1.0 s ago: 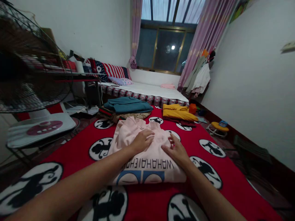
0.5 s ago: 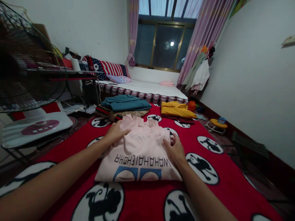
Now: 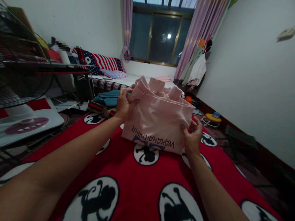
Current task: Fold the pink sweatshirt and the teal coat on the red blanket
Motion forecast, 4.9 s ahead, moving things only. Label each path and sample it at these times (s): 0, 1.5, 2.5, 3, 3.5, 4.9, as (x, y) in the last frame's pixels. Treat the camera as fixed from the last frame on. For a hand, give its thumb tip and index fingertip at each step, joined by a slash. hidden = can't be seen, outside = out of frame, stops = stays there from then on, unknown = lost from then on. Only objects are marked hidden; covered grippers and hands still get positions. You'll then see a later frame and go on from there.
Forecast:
pink sweatshirt: (158, 118) (144, 156) (144, 158) (150, 154) (144, 151) (150, 154)
left hand: (138, 103)/(135, 95) (142, 132)/(144, 125) (143, 131)/(145, 126) (144, 129)/(139, 121) unknown
right hand: (182, 126)/(193, 119) (157, 138)/(159, 123) (156, 136)/(156, 134) (200, 131)/(205, 126) (192, 128)/(202, 124) (181, 130)/(183, 124)

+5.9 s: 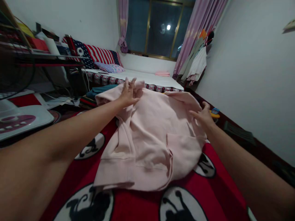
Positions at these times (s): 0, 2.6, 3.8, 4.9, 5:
pink sweatshirt: (152, 135) (153, 156) (149, 155) (148, 152) (148, 151)
left hand: (139, 98)/(138, 85) (154, 132)/(153, 124) (138, 142)/(142, 145) (108, 103)/(116, 102) (107, 102)/(114, 102)

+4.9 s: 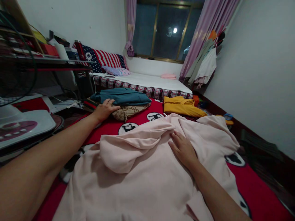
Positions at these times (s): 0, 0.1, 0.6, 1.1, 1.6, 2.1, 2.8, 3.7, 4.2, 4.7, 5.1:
pink sweatshirt: (154, 169) (155, 168) (150, 172) (148, 168) (154, 171) (156, 169) (157, 162) (155, 182) (156, 181) (164, 186) (158, 171)
left hand: (111, 109)/(120, 107) (110, 108)/(118, 107) (126, 122)/(131, 113) (111, 102)/(114, 98) (159, 152)/(164, 142) (155, 132)/(157, 128) (156, 132)/(158, 126) (157, 133)/(158, 127) (157, 133)/(158, 127) (157, 133)/(158, 127) (154, 131)/(156, 128)
right hand: (170, 141)/(170, 134) (170, 141)/(169, 134) (170, 140)/(170, 134) (170, 141)/(170, 135) (170, 141)/(170, 135) (170, 141)/(172, 134) (194, 127)/(198, 126) (209, 200)/(202, 188) outside/(230, 203) (270, 205)/(258, 204) (162, 146)/(164, 136)

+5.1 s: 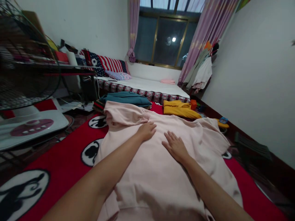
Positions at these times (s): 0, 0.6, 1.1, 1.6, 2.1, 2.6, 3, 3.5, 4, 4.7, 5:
pink sweatshirt: (159, 163) (158, 162) (160, 164) (161, 173) (171, 169) (175, 166) (171, 159) (170, 153) (168, 150) (170, 153) (175, 157)
left hand: (155, 129)/(157, 126) (137, 120)/(135, 116) (170, 91)/(170, 83) (128, 139)/(118, 136) (153, 128)/(145, 135) (159, 137)/(158, 129) (162, 135)/(160, 129) (149, 129)/(154, 126) (151, 130)/(156, 128) (154, 131)/(149, 123) (153, 132)/(150, 124)
right hand: (162, 142)/(164, 133) (165, 142)/(165, 136) (170, 138)/(169, 133) (169, 137)/(168, 138) (188, 114)/(186, 113) unknown

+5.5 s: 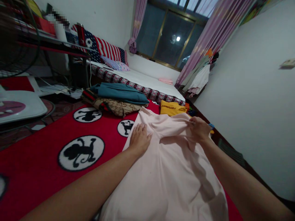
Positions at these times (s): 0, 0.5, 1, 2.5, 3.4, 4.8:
pink sweatshirt: (166, 166) (164, 166) (162, 161) (161, 161) (164, 177) (167, 185)
left hand: (150, 134)/(145, 125) (148, 134)/(146, 128) (146, 113)/(148, 108) (137, 114)/(137, 114) (142, 144)/(145, 132) (132, 166)/(141, 136)
right hand: (189, 122)/(188, 122) (157, 138)/(155, 134) (166, 142)/(161, 136) (158, 141)/(153, 135) (154, 146)/(149, 140) unknown

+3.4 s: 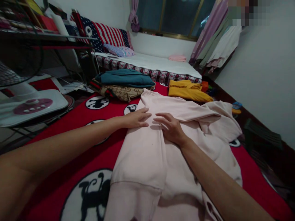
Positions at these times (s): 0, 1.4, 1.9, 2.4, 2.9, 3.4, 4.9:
pink sweatshirt: (171, 153) (174, 160) (176, 151) (171, 149) (170, 153) (175, 145) (170, 143)
left hand: (148, 125)/(151, 114) (139, 144)/(147, 118) (164, 116)/(160, 107) (160, 117)/(156, 109) (138, 95)/(142, 95) (145, 100)/(144, 99) (153, 91)/(152, 89)

